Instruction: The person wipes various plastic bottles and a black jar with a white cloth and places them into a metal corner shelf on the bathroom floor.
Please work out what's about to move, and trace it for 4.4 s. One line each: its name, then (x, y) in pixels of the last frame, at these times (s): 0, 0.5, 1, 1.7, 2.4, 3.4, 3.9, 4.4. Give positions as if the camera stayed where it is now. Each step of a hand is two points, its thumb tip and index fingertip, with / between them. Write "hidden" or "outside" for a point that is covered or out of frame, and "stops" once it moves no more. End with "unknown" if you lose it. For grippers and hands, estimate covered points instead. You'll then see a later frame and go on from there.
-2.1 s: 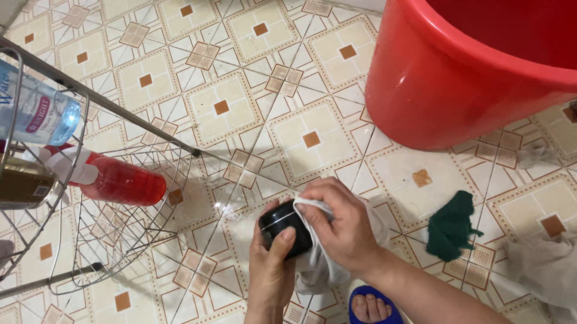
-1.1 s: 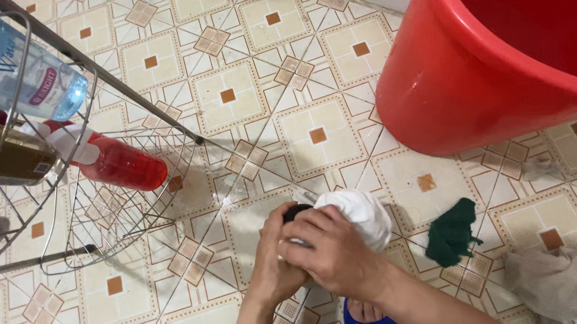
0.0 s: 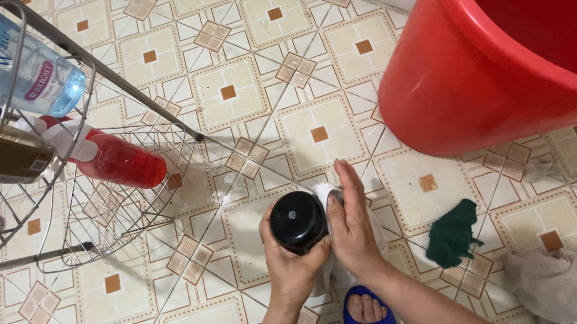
black jar: (298, 222) (291, 215) (308, 242) (324, 213) (320, 227) (308, 223) (316, 235) (305, 227)
white cloth: (330, 229) (336, 233) (350, 201) (345, 249) (346, 240) (349, 207) (344, 201) (354, 198)
left hand: (327, 238)/(283, 201) (305, 237)/(261, 194) (316, 270)/(306, 208) (315, 228)/(303, 200) (324, 230)/(287, 195) (285, 222)/(286, 205) (304, 238)/(310, 203) (298, 226)/(291, 207)
right hand: (331, 197)/(336, 164) (350, 228)/(357, 209) (333, 236)/(329, 233) (363, 207)/(347, 192) (359, 200)/(332, 194) (345, 212)/(325, 196) (344, 197)/(323, 192) (334, 209)/(319, 196)

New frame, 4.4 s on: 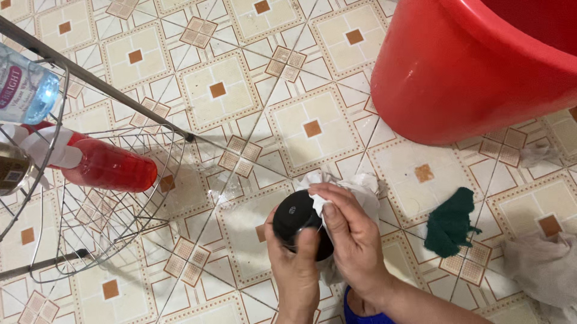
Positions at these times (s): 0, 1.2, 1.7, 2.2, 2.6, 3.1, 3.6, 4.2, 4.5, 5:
black jar: (301, 225) (312, 227) (311, 222) (318, 229) (307, 224) (294, 224) (331, 245) (313, 227) (326, 209) (316, 236)
white cloth: (347, 196) (344, 197) (344, 197) (344, 197) (344, 197) (343, 218) (345, 198) (357, 202) (348, 249) (357, 207)
left hand: (294, 225)/(287, 206) (341, 261)/(258, 187) (330, 234)/(253, 199) (345, 246)/(262, 190) (335, 244)/(274, 192) (324, 251)/(281, 192) (356, 276)/(320, 213) (336, 251)/(297, 201) (340, 235)/(274, 190) (317, 238)/(299, 201)
right hand: (329, 207)/(314, 193) (310, 268)/(302, 195) (298, 251)/(311, 192) (304, 274)/(313, 182) (315, 239)/(325, 174) (335, 236)/(324, 211) (329, 204)/(311, 202) (353, 203)/(324, 193) (362, 192)/(337, 192) (347, 197)/(316, 190)

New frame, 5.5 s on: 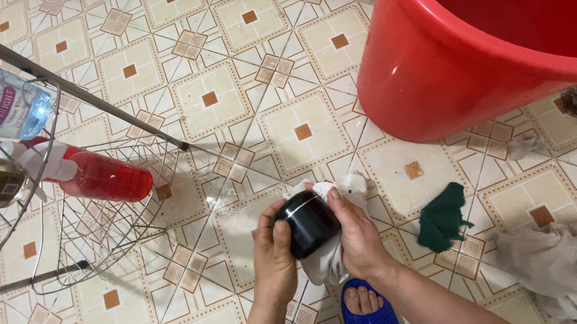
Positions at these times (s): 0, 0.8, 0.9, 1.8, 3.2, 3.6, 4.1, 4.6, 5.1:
black jar: (307, 223) (291, 230) (281, 228) (287, 239) (288, 227) (270, 224) (212, 247) (171, 264) (89, 317)
white cloth: (331, 243) (324, 214) (328, 213) (320, 219) (319, 223) (307, 242) stops
left hand: (273, 228)/(288, 200) (271, 218)/(286, 201) (257, 219)/(275, 200) (255, 228)/(288, 195) (259, 221)/(281, 199) (270, 240)/(236, 195) (190, 244)/(165, 196) (127, 318)/(108, 290) outside
right hand: (335, 191)/(305, 190) (311, 211)/(312, 204) (310, 232)/(312, 224) (315, 218)/(309, 210) (314, 224)/(309, 214) (310, 230)/(299, 195) (253, 180)/(236, 162) (181, 258)/(151, 238) outside/(39, 297)

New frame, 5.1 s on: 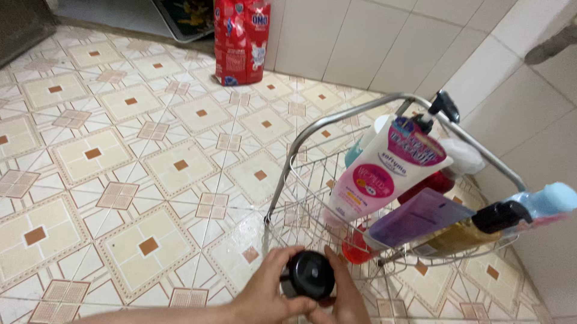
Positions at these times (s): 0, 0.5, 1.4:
black jar: (308, 276) (321, 234) (337, 241)
left hand: (311, 308)/(300, 248) (320, 250)/(320, 224) outside
right hand: (304, 302)/(329, 246) (315, 250)/(328, 218) outside

